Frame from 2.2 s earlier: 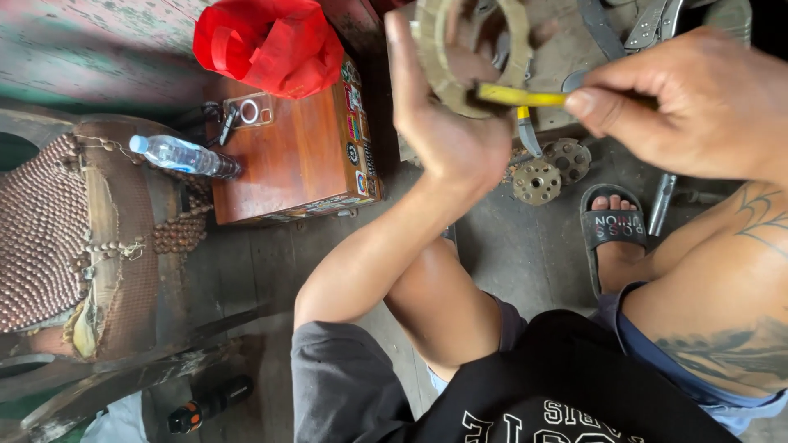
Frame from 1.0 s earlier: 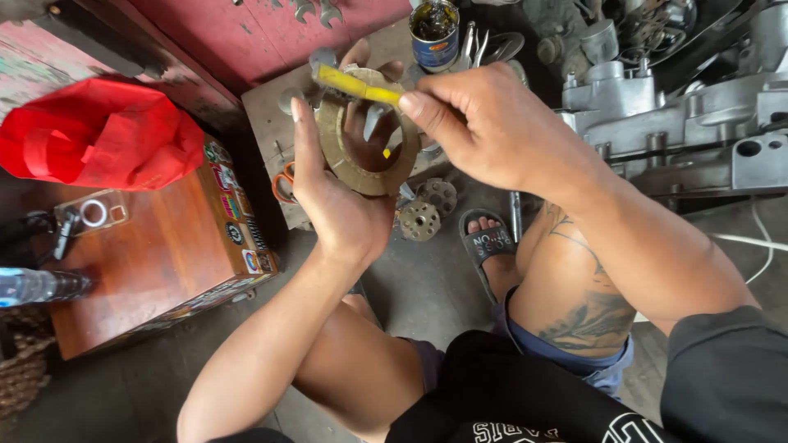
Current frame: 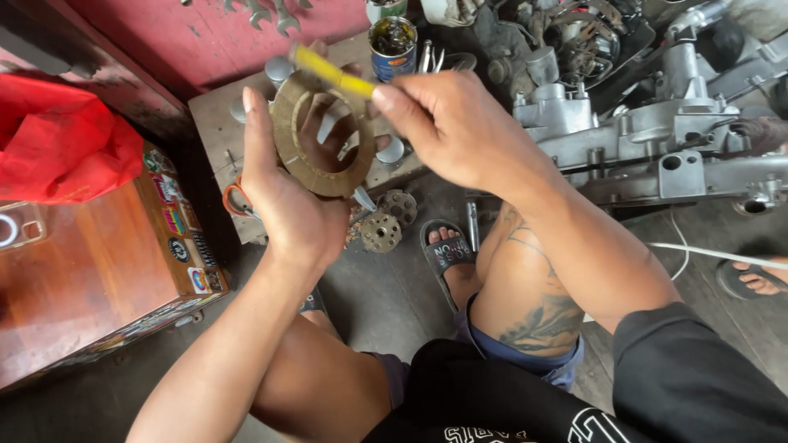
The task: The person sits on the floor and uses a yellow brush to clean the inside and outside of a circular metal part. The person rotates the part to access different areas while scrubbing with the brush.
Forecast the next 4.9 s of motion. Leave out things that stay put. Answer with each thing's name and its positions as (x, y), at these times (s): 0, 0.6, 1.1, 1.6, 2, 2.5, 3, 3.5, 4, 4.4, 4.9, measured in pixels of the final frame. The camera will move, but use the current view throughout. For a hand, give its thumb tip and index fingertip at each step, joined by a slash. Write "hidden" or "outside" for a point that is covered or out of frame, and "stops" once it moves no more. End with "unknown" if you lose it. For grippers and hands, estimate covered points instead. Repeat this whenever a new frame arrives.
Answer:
brass-colored metal ring plate: (323, 132) (311, 129) (317, 131) (319, 127) (318, 130) (334, 135) (358, 147) (356, 145) (327, 133) (295, 132) (250, 130)
yellow brush: (368, 90) (343, 133) (357, 114) (364, 93) (357, 124) (377, 144) (402, 175) (409, 171) (406, 161) (401, 150) (385, 159)
left hand: (249, 98)/(328, 66) (236, 95)/(308, 46) (241, 96)/(319, 57) (246, 91)/(322, 72) (246, 96)/(306, 77) (273, 89)/(340, 92) (312, 89)/(386, 94) (317, 93)/(393, 101) (258, 97)/(333, 92) (218, 101)/(279, 103) (140, 114)/(209, 97)
right hand: (370, 107)/(401, 151) (358, 138)/(394, 170) (363, 129)/(403, 163) (365, 113)/(406, 156) (364, 121)/(407, 165) (392, 143)/(414, 168) (412, 173)/(412, 174) (420, 177)/(425, 178) (417, 163)/(441, 174) (414, 153)/(426, 165) (403, 154)/(430, 177)

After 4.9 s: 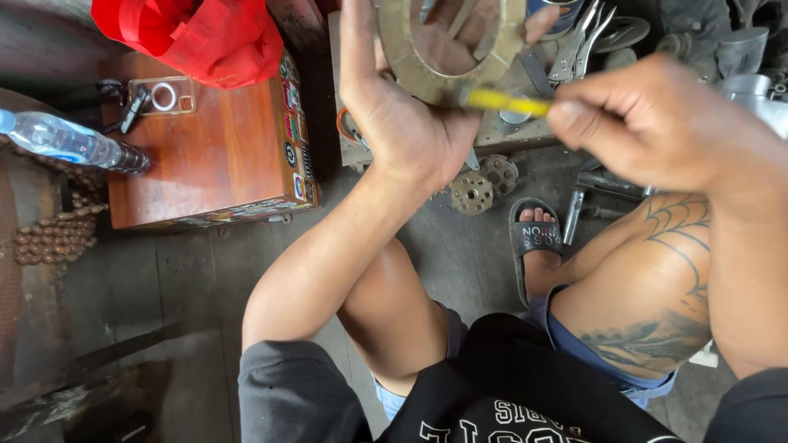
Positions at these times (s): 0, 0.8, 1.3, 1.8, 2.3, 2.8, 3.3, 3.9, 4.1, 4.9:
brass-colored metal ring plate: (451, 31) (497, 32) (520, 55) (499, 49) (491, 45) (493, 50) (519, 73) (526, 78) (518, 84) (499, 48)
yellow brush: (542, 108) (596, 21) (595, 11) (575, 25) (566, 39) (582, 27) (599, 32) (596, 30) (589, 39) (572, 4)
left hand: outside outside outside (426, 8)/outside (422, 4)/outside outside outside/(568, 24) (486, 8)/(573, 40) (479, 7)/(570, 50) outside
right hand: (567, 107)/(585, 140) (612, 25)/(629, 107) (605, 19)/(616, 104) (580, 39)/(605, 126) (577, 46)/(610, 131) (597, 32)/(616, 103) (613, 37)/(642, 104) (604, 42)/(654, 107) (604, 46)/(657, 111) (576, 20)/(571, 77)

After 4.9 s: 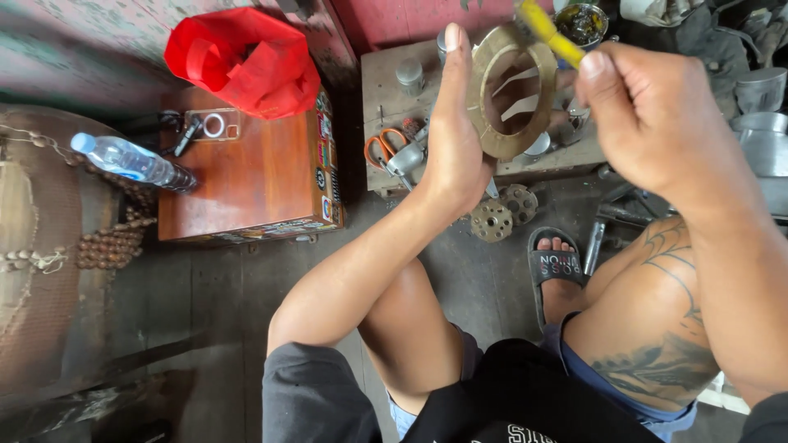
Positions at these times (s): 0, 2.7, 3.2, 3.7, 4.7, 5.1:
brass-colored metal ring plate: (511, 91) (484, 83) (492, 78) (507, 94) (522, 101) (523, 83)
yellow brush: (575, 55) hidden hidden (543, 74) (543, 114) (600, 102)
left hand: (453, 32)/(549, 40) (418, 42)/(483, 26) (428, 31)/(488, 30) (431, 30)/(511, 56) (455, 32)/(528, 62) (461, 35)/(480, 67)

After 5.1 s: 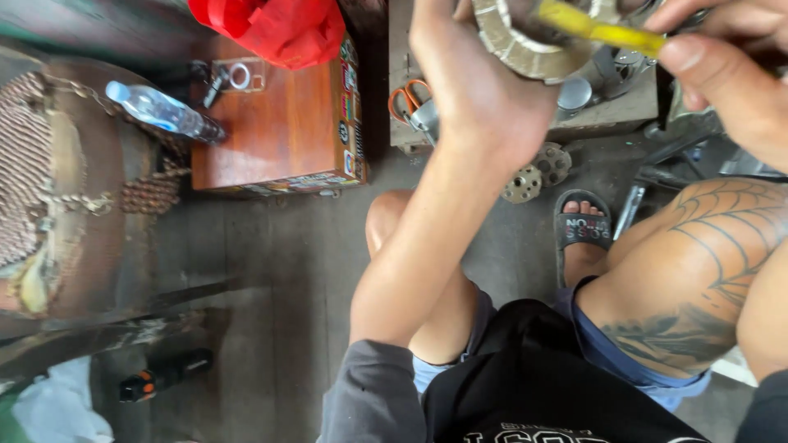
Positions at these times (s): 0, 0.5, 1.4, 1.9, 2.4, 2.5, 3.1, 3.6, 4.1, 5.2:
brass-colored metal ring plate: (542, 17) (539, 77) (532, 82) (542, 89) (545, 94) (537, 93) (541, 98) (558, 100) (565, 93) (575, 84)
yellow brush: (640, 42) (585, 114) (648, 136) (631, 132) (610, 130) (627, 141) (663, 164) (634, 143) (637, 144) (652, 133)
left hand: outside (465, 52)/(549, 23) (470, 59)/(530, 46) (475, 62)/(537, 45) (476, 65)/(543, 41) (473, 65)/(536, 44) (476, 72)/(533, 59) (487, 69)/(557, 62) (492, 63)/(571, 37) (502, 53)/(589, 50)
right hand: (672, 34)/(656, 35) (605, 110)/(574, 95) (665, 137)/(633, 119) (660, 139)/(629, 120) (635, 135)/(602, 119) (655, 143)/(622, 129) (691, 168)/(653, 147) (659, 150)/(630, 129) (663, 151)/(629, 133) (676, 138)/(647, 117)

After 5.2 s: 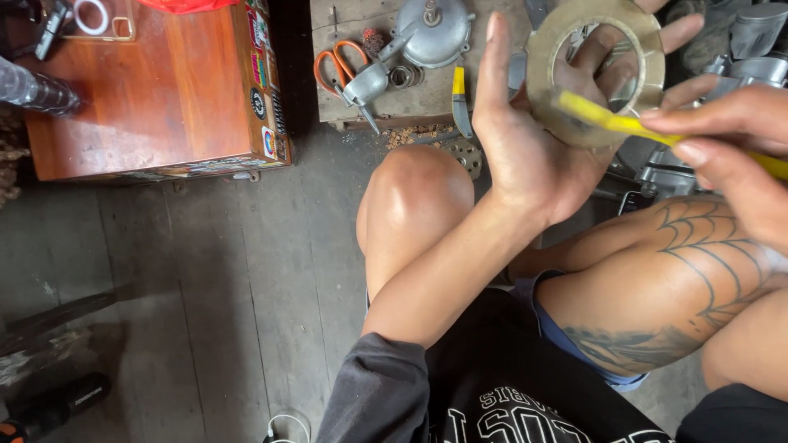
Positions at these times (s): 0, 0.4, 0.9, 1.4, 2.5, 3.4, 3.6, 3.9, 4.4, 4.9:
brass-colored metal ring plate: (596, 71) (599, 74) (606, 74) (589, 66) (573, 62) (623, 66) (629, 67) (620, 62) (605, 59) (615, 56)
yellow brush: (656, 133) (643, 123) (654, 110) (663, 141) (654, 151) (646, 84) (716, 42) (678, 70) (674, 80) (650, 101)
left hand: (499, 18)/(623, 29) (515, 26)/outside (538, 41)/outside (523, 29)/outside (497, 25)/(590, 7) (522, 25)/outside (526, 29)/outside (528, 35)/outside (517, 54)/outside (506, 49)/outside
right hand: (685, 142)/(652, 114) (666, 131)/(639, 98) (679, 129)/(650, 94) (679, 145)/(648, 113) (672, 158)/(637, 130) (667, 94)/(648, 65) (715, 75)/(701, 34) (694, 98)/(676, 58) (692, 102)/(672, 65) (684, 109)/(666, 75)

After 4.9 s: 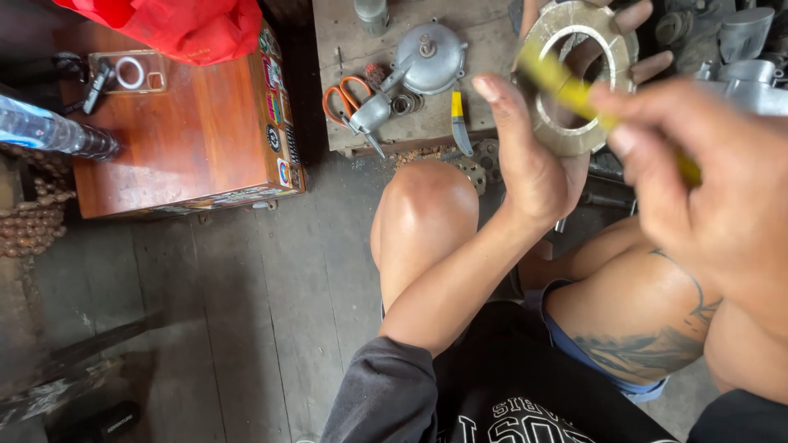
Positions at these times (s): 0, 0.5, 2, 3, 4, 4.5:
brass-colored metal ring plate: (574, 79) (579, 84) (610, 98) (612, 97) (577, 84) (550, 79)
yellow brush: (606, 116) (608, 126) (662, 118) (673, 105) (638, 158) (650, 157)
left hand: (474, 81)/outside (469, 74)/outside (498, 22)/(655, 40) (503, 25)/(664, 40) (451, 34)/(597, 43) (435, 42)/(574, 40)
right hand: (635, 121)/(616, 93) (649, 121)/(620, 93) (690, 118)/(655, 88) (687, 118)/(662, 89) (650, 162)/(612, 146) (656, 159)/(617, 139)

